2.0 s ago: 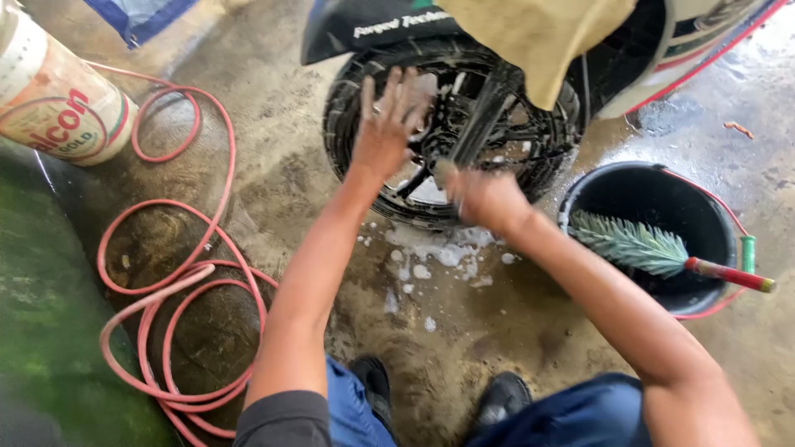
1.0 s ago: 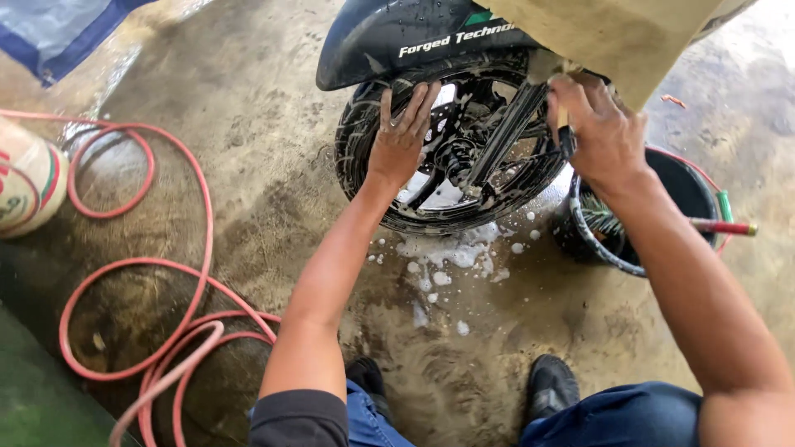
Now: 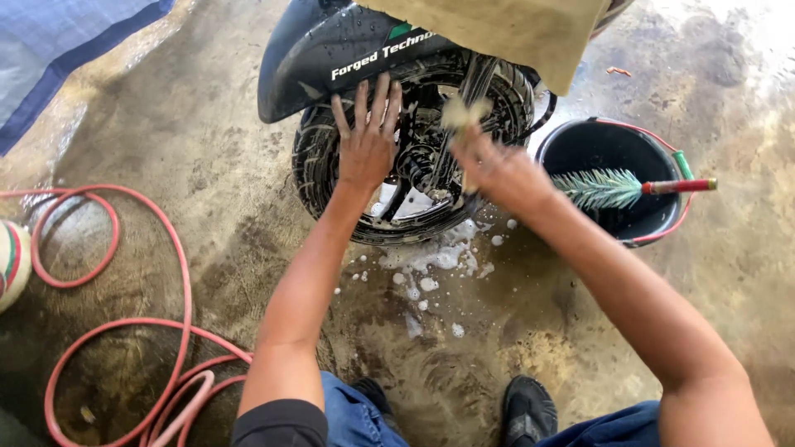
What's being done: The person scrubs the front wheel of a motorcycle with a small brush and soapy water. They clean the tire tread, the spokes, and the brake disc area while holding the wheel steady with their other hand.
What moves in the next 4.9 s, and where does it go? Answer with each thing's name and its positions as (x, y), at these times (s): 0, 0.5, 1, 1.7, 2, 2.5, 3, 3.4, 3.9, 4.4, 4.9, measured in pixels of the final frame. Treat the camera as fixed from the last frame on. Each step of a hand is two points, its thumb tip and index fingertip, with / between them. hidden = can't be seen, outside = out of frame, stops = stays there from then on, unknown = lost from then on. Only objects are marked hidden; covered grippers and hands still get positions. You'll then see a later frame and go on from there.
small wooden-handled brush: (467, 147) (462, 167) (457, 173) (459, 184) (458, 185) (467, 187) (462, 188) (458, 182) (453, 181) (414, 170) (403, 161)
left hand: (376, 127)/(396, 84) (401, 145)/(404, 80) (360, 178)/(373, 143) (375, 185)/(387, 144) (384, 184)/(385, 141) (388, 182)/(388, 151) (375, 177)/(384, 146) (356, 155)/(369, 121) (347, 177)/(354, 138) (347, 175)/(357, 138) (356, 183)/(348, 145)
right hand: (497, 153)/(453, 137) (483, 166)/(462, 151) (476, 174)/(454, 165) (451, 188)/(449, 179) (452, 187)/(449, 178) (459, 187)/(459, 176) (453, 189)/(455, 177) (450, 184)/(450, 171) (446, 181)/(445, 175) (407, 172)/(406, 159) (399, 164)/(400, 154)

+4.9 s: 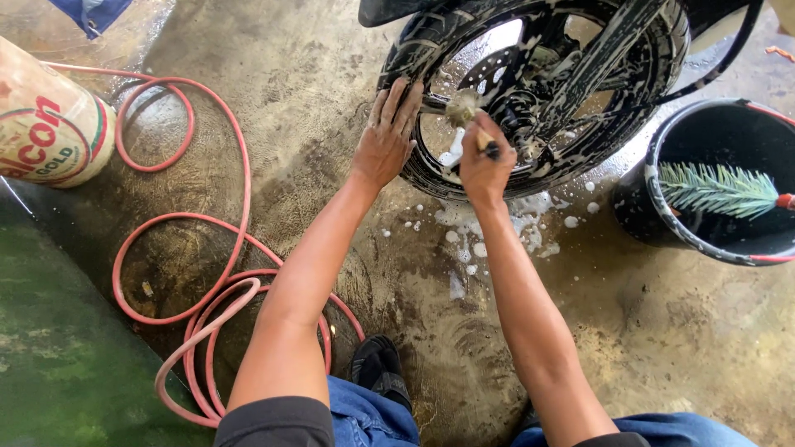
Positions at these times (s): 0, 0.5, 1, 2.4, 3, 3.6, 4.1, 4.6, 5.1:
small wooden-handled brush: (477, 127) (483, 126) (531, 129) (556, 182) (559, 174) (544, 192) (567, 185) (558, 180) (595, 151)
left hand: (417, 141)/(419, 95) (407, 130)/(424, 94) (448, 141)/(468, 107) (503, 154)/(522, 116) (507, 166)/(520, 128) (522, 151)/(520, 133) (529, 162)/(530, 128) (521, 158)/(525, 127) (530, 158)/(523, 131)
right hand: (472, 130)/(476, 118) (478, 130)/(479, 112) (525, 127)/(523, 113) (550, 172)/(554, 165) (551, 162)/(553, 157) (526, 176)/(533, 170) (554, 177)/(561, 168) (553, 169)/(561, 161) (581, 136)/(594, 120)

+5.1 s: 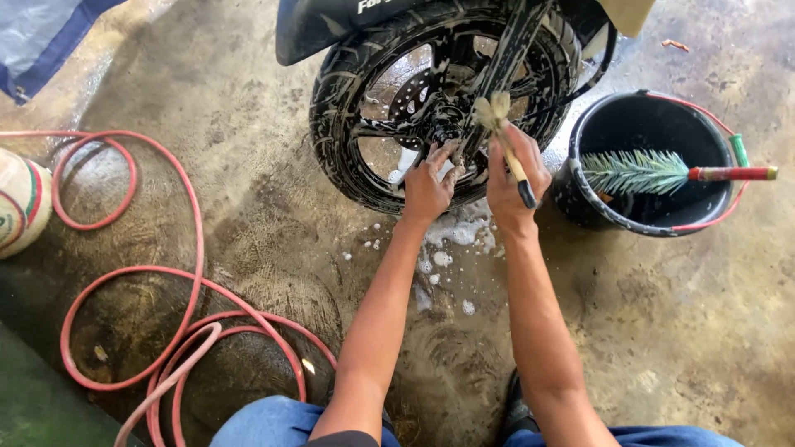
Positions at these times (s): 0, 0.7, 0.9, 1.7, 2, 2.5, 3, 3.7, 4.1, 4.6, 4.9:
small wooden-handled brush: (508, 150) (508, 105) (499, 120) (508, 93) (512, 103) (512, 100) (510, 96) (472, 156) (524, 87) (534, 74) (501, 173)
left hand: (462, 166)/(452, 143) (467, 161)/(455, 123) (467, 161)/(449, 125) stops
right hand: (495, 139)/(501, 123) (497, 103)/(504, 100) (496, 137)/(496, 118) (507, 90)/(516, 88) (522, 129)/(508, 89) (538, 111)/(506, 81) (513, 121)/(506, 95) (458, 162)/(477, 171) (524, 101)/(516, 73) (525, 69)/(524, 46) (481, 174)/(486, 160)

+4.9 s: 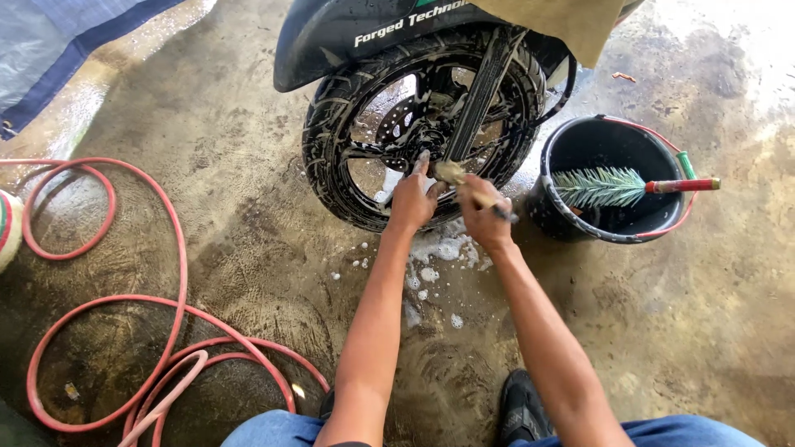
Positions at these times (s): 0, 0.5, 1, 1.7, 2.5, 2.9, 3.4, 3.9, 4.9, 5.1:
small wooden-handled brush: (475, 191) (482, 203) (488, 194) (495, 176) (501, 168) (492, 171) (498, 173) (470, 203) (439, 177) (418, 168)
left hand: (442, 183)/(425, 154) (442, 184)/(433, 162) (437, 186)/(431, 160) (437, 187)/(429, 165) (434, 190)/(426, 166) (438, 189)/(428, 166) (436, 192)/(425, 168) (436, 189)/(428, 169) (428, 193)/(422, 167) (426, 182)/(423, 170)
right hand: (457, 193)/(460, 180) (469, 194)/(472, 186) (477, 183)/(477, 175) (475, 168)/(479, 159) (486, 164)/(486, 158) (482, 166)/(481, 157) (477, 166)/(475, 158) (457, 196)/(450, 203) (421, 176)/(437, 179) (421, 182)/(428, 173)

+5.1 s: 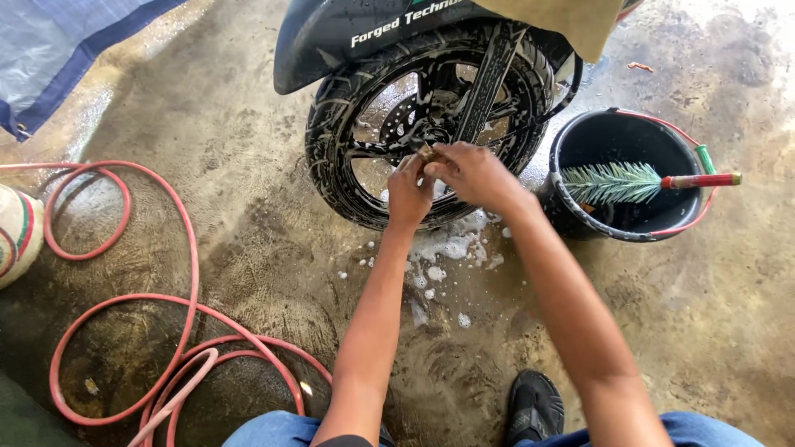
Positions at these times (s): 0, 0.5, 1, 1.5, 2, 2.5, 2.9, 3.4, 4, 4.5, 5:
small wooden-handled brush: (427, 154) (418, 154) (424, 157) (407, 179) (397, 161) (407, 148) (409, 165) (411, 161) (411, 175) (432, 217) (411, 200)
left hand: (436, 167)/(433, 155) (433, 156)/(426, 144) (438, 163)/(434, 166) (421, 181)/(419, 186) (420, 160)/(415, 160) (420, 151)/(418, 159) (426, 170)/(422, 171) (423, 166)/(420, 172) (415, 183)/(417, 168) (406, 217)/(410, 210) (364, 209)/(366, 185)
right hand: (429, 168)/(438, 159) (462, 162)/(474, 148) (470, 165)/(477, 158) (490, 171)/(488, 166) (484, 178)/(482, 175) (482, 181)/(479, 175) (474, 187)/(472, 179) (478, 185)/(475, 176) (473, 193)/(469, 185) (425, 224)/(423, 212) (405, 208)/(405, 204)

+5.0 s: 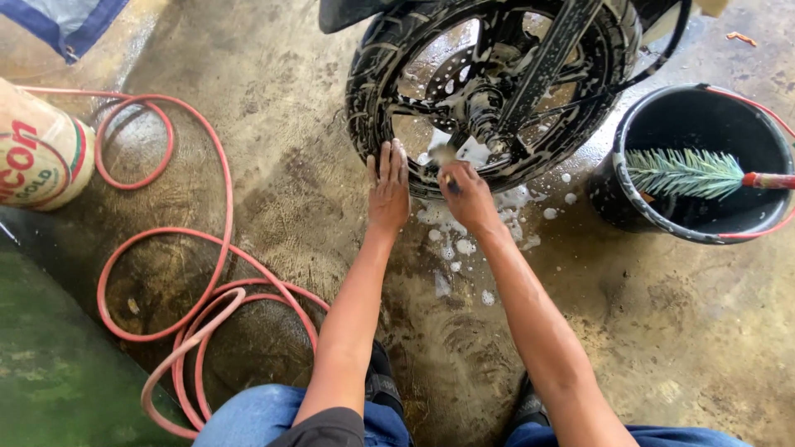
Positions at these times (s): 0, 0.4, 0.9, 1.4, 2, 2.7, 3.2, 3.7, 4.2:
small wooden-handled brush: (447, 170) (437, 178) (446, 185) (455, 184) (482, 180) (465, 184) (450, 185) (504, 180) (490, 182)
left hand: (397, 174)/(402, 148) (398, 185)/(391, 147) (405, 194)/(408, 158) (413, 204)/(413, 166) (418, 204)/(416, 166) (418, 210)/(419, 170) (408, 202)/(409, 164) (427, 206)/(430, 174) (426, 212)/(432, 174)
right hand: (440, 178)/(440, 174) (430, 180)/(428, 175) (435, 187)/(438, 177) (450, 183)/(449, 175) (476, 179)/(478, 174) (459, 185)/(457, 174) (443, 187)/(442, 181) (493, 179)/(495, 170) (476, 182)/(473, 177)

